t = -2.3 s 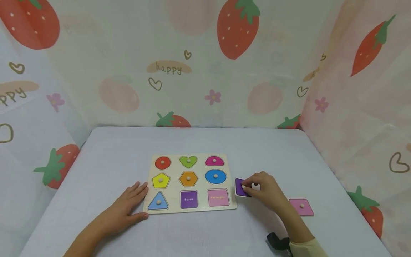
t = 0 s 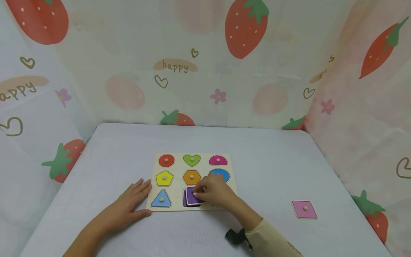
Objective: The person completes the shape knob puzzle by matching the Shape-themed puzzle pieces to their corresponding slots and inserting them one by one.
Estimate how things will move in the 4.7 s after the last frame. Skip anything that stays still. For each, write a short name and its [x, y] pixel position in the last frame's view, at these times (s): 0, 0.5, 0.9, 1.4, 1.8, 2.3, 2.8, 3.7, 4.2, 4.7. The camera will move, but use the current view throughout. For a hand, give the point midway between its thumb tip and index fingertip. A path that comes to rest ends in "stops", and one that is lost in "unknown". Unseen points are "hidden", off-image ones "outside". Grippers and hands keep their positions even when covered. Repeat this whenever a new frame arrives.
right hand: [192, 189] [189, 190] [189, 191] [188, 192] [189, 193] [197, 192] [213, 189] [256, 187] [274, 192] [282, 197]

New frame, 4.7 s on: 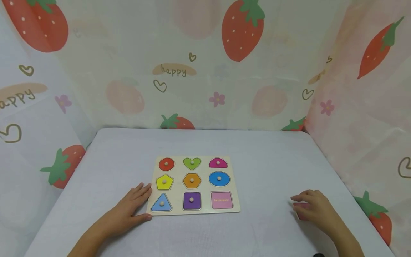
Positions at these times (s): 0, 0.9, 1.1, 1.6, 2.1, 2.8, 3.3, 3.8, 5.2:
pink rectangle puzzle piece: [304, 211] [304, 211] [308, 212] [308, 211] [298, 203] [271, 192] [254, 190] [236, 191] [221, 199]
right hand: [283, 199] [292, 207] [296, 207] [296, 205] [287, 196] [264, 188] [248, 186] [231, 187] [215, 195]

